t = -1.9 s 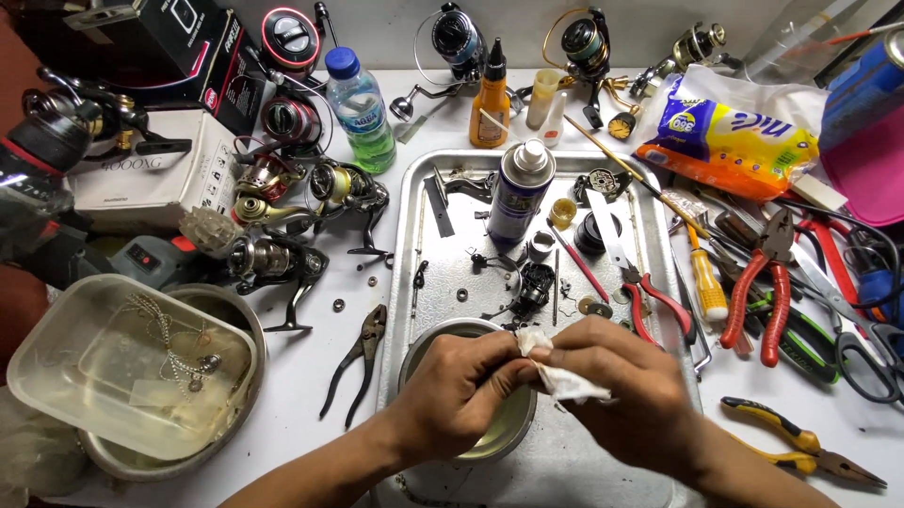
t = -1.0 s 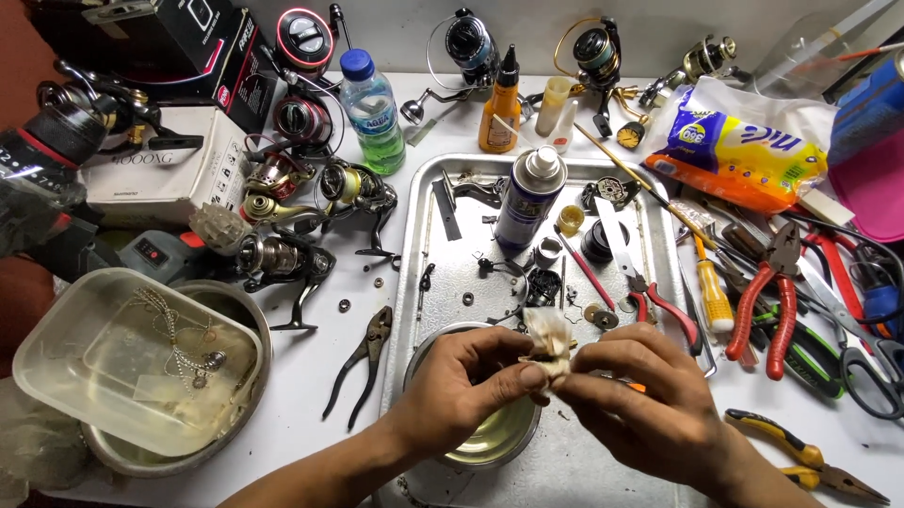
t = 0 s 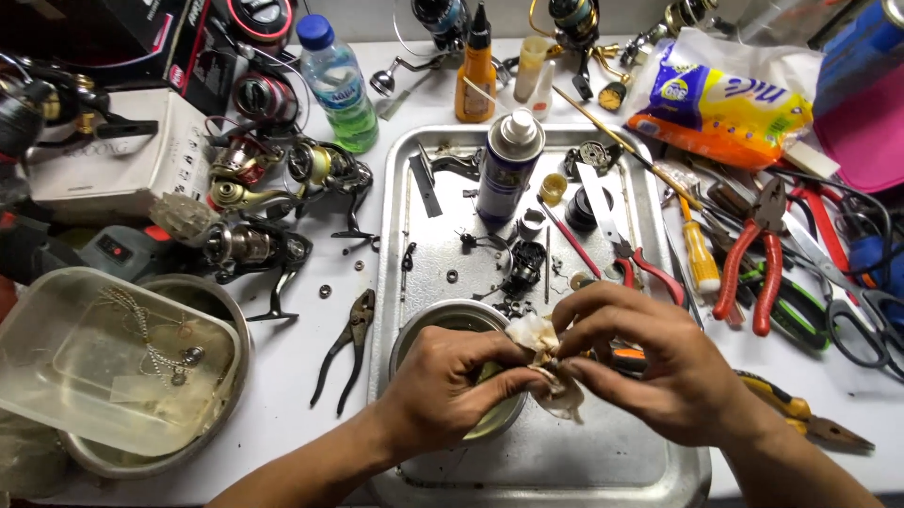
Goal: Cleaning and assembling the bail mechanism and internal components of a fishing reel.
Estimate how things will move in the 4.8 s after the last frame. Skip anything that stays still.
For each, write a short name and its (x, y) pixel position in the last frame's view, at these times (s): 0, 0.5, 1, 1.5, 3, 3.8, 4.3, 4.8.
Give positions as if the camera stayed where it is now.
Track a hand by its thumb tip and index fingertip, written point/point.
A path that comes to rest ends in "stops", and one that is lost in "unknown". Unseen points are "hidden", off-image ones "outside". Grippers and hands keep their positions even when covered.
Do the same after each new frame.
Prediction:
stained white tissue: (547, 364) (636, 449) (622, 445) stops
small ball bearing: hidden hidden (562, 347) (502, 340) (520, 313) (545, 324) (555, 279) (554, 279)
left hand: (544, 385)/(543, 367) (515, 347)/(532, 315) (504, 348)/(527, 297) (504, 352)/(503, 260) (520, 363)/(522, 338) (502, 339)/(508, 312) (424, 270)/(423, 254) (453, 280)/(436, 282)
right hand: (568, 368)/(562, 356) (634, 452)/(633, 443) (573, 364)/(573, 354) (510, 349)/(505, 329) (520, 364)/(525, 319) (552, 337)/(561, 314) (558, 291)/(558, 265) (552, 293)/(562, 274)

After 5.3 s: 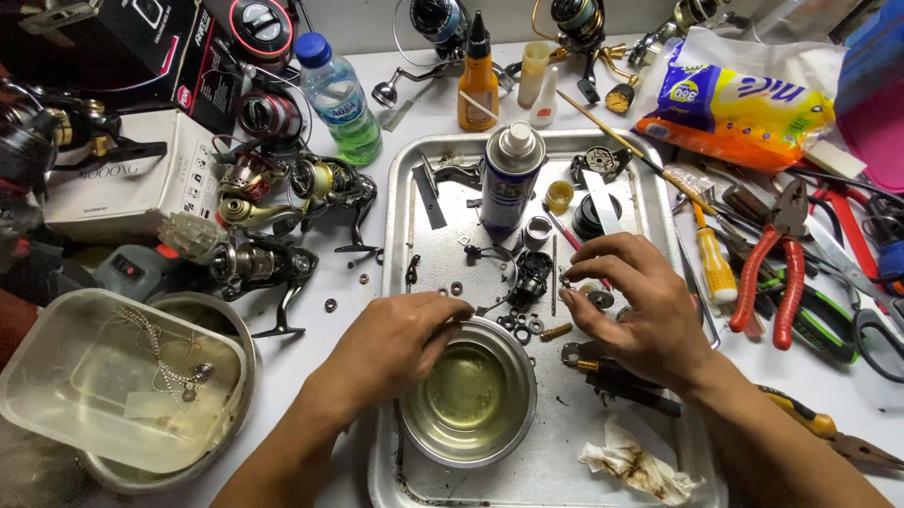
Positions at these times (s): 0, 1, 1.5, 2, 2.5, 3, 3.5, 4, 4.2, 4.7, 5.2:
small steel bowl of solvent: (468, 391) (412, 302) (406, 298) (415, 312) (486, 384) (486, 395) (479, 397) stops
small ball bearing: (566, 284) (576, 283) (577, 286) (580, 276) (564, 282) (540, 312) (490, 335) (460, 332) (456, 332) (418, 313) hidden
left hand: (454, 330)/(467, 312) (361, 263)/(364, 235) (351, 263)/(356, 239) (368, 275)/(368, 244) (453, 335)/(462, 306) (468, 335)/(470, 309) (482, 355)/(478, 304) (459, 342)/(442, 282) (453, 340)/(440, 285) (416, 304)/(386, 254) (333, 263)/(319, 249)
right hand: (566, 290)/(570, 277) (577, 294)/(579, 265) (573, 302)/(580, 282) (581, 286)/(577, 272) (572, 301)/(570, 280) (551, 317)/(536, 309) (506, 350)/(500, 322) (514, 399)/(487, 328) (513, 409)/(486, 326) (503, 408)/(491, 297) (544, 352)/(538, 266)

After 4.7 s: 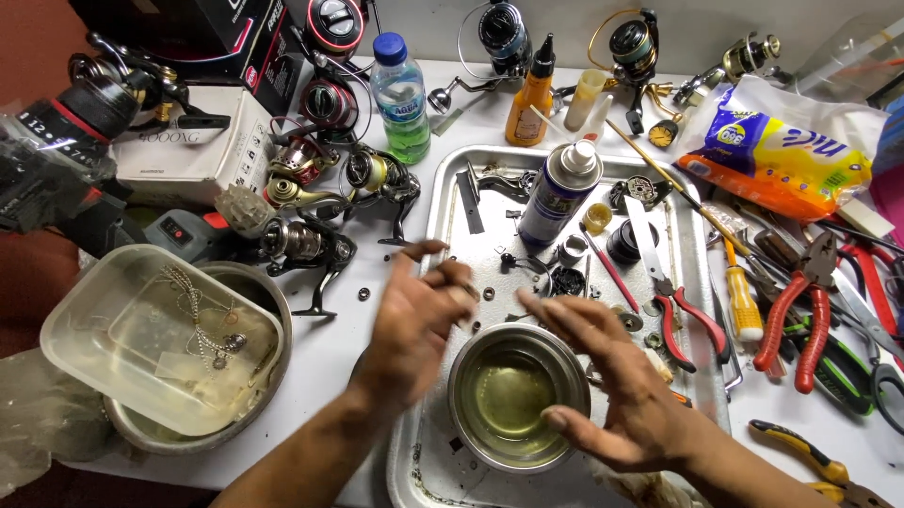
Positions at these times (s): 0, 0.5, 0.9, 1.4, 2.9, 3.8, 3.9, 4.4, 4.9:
small ball bearing: (465, 310) hidden hidden hidden hidden hidden hidden hidden (380, 294)
small metal bearing: (397, 273) (397, 273) (397, 273) (397, 273) (460, 296) (459, 315) stops
left hand: (465, 302)/(439, 251) (387, 253)/(378, 237) (368, 272)/(363, 264) (377, 274)/(384, 262) (455, 298)/(434, 241) (461, 325)/(450, 251) stops
right hand: (549, 411)/(554, 301) (592, 362)/(597, 278) (590, 354)/(596, 277) (588, 353)/(592, 282) (552, 383)/(545, 311) (509, 414)/(486, 331) (507, 420)/(483, 330) (518, 436)/(489, 320) (522, 443)/(492, 327)

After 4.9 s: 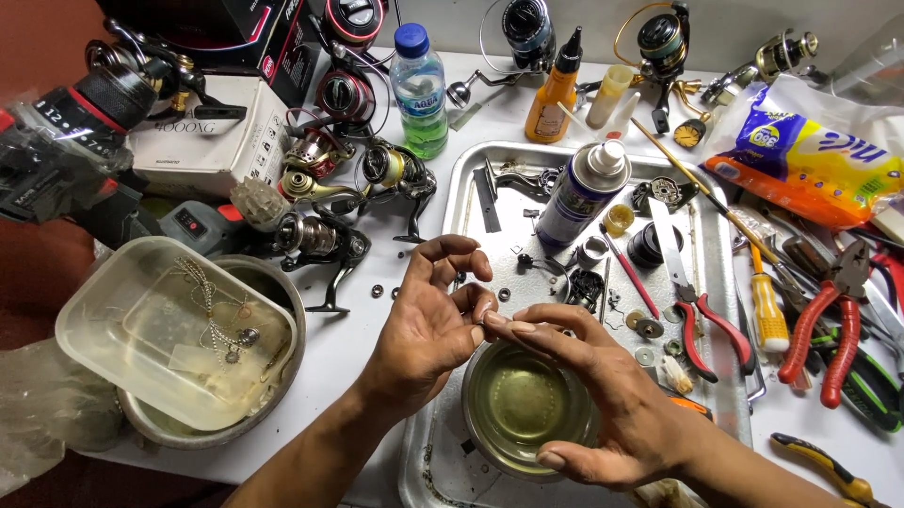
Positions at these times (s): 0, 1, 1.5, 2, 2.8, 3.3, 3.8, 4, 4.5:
left hand: (483, 335)/(470, 254) (484, 338)/(473, 256) (487, 338)/(474, 259) (482, 344)/(478, 262) (489, 347)/(486, 267) (492, 353)/(492, 272) (495, 351)/(486, 268) (485, 350)/(479, 271) (485, 341)/(474, 263)
right hand: (547, 455)/(517, 333) (549, 467)/(528, 335) (551, 473)/(533, 329) (558, 476)/(532, 325) (561, 486)/(530, 323) (563, 482)/(534, 321) (566, 485)/(539, 312) (571, 489)/(547, 317) (582, 493)/(561, 311)

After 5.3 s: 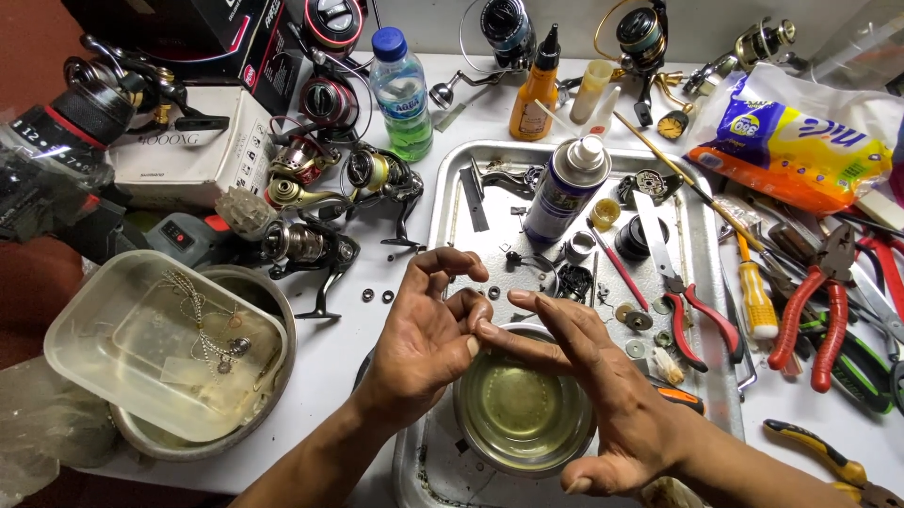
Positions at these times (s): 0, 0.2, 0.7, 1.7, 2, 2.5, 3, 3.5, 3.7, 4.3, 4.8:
small metal bearing: (473, 333) (474, 336) (475, 337) (474, 337) (475, 339) (476, 340) (478, 344) (481, 343) (475, 338) (483, 342) (403, 258)
left hand: (477, 348)/(467, 272) (477, 350)/(471, 275) (479, 351)/(473, 276) (469, 357)/(471, 280) (473, 358)/(473, 282) (476, 358)/(473, 283) (481, 360)/(475, 285) (483, 362)/(480, 284) (477, 357)/(470, 282) (481, 362)/(475, 285) (397, 268)/(404, 232)
right hand: (568, 487)/(544, 306) (567, 486)/(544, 306) (572, 484)/(548, 304) (572, 489)/(552, 303) (574, 487)/(549, 303) (574, 487)/(552, 303) (577, 485)/(550, 296) (582, 484)/(554, 295) (584, 485)/(557, 295) (588, 484)/(561, 295) (647, 442)/(634, 259)

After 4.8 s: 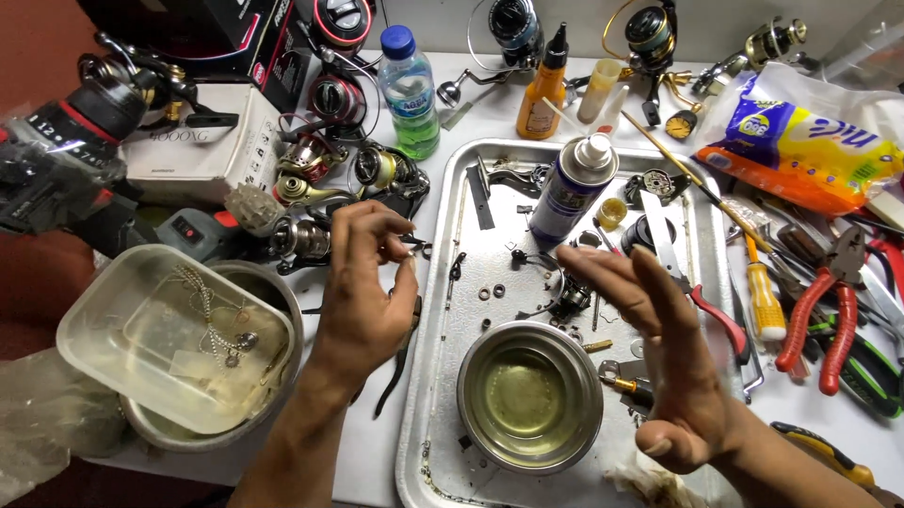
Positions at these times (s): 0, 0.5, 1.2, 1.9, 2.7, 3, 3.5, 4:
stained white tissue: (655, 484) (655, 484) (644, 485) (681, 324) (834, 379) (704, 469) (688, 476) (688, 476)
small metal bearing: (408, 254) hidden hidden (397, 283) stops
left hand: (402, 264)/(409, 229) (381, 285)/(418, 259) (397, 275)/(411, 231) (660, 331)/(695, 292) (846, 355)/(858, 368) (611, 335)/(605, 292) (511, 337)/(501, 310) (508, 346)/(508, 338)
right hand: (650, 439)/(639, 256) (675, 360)/(682, 251) (662, 501)/(661, 480) (643, 307)/(670, 284) (815, 395)/(850, 321) (710, 507)/(670, 468) (594, 376)/(587, 337) (588, 384)/(566, 347)

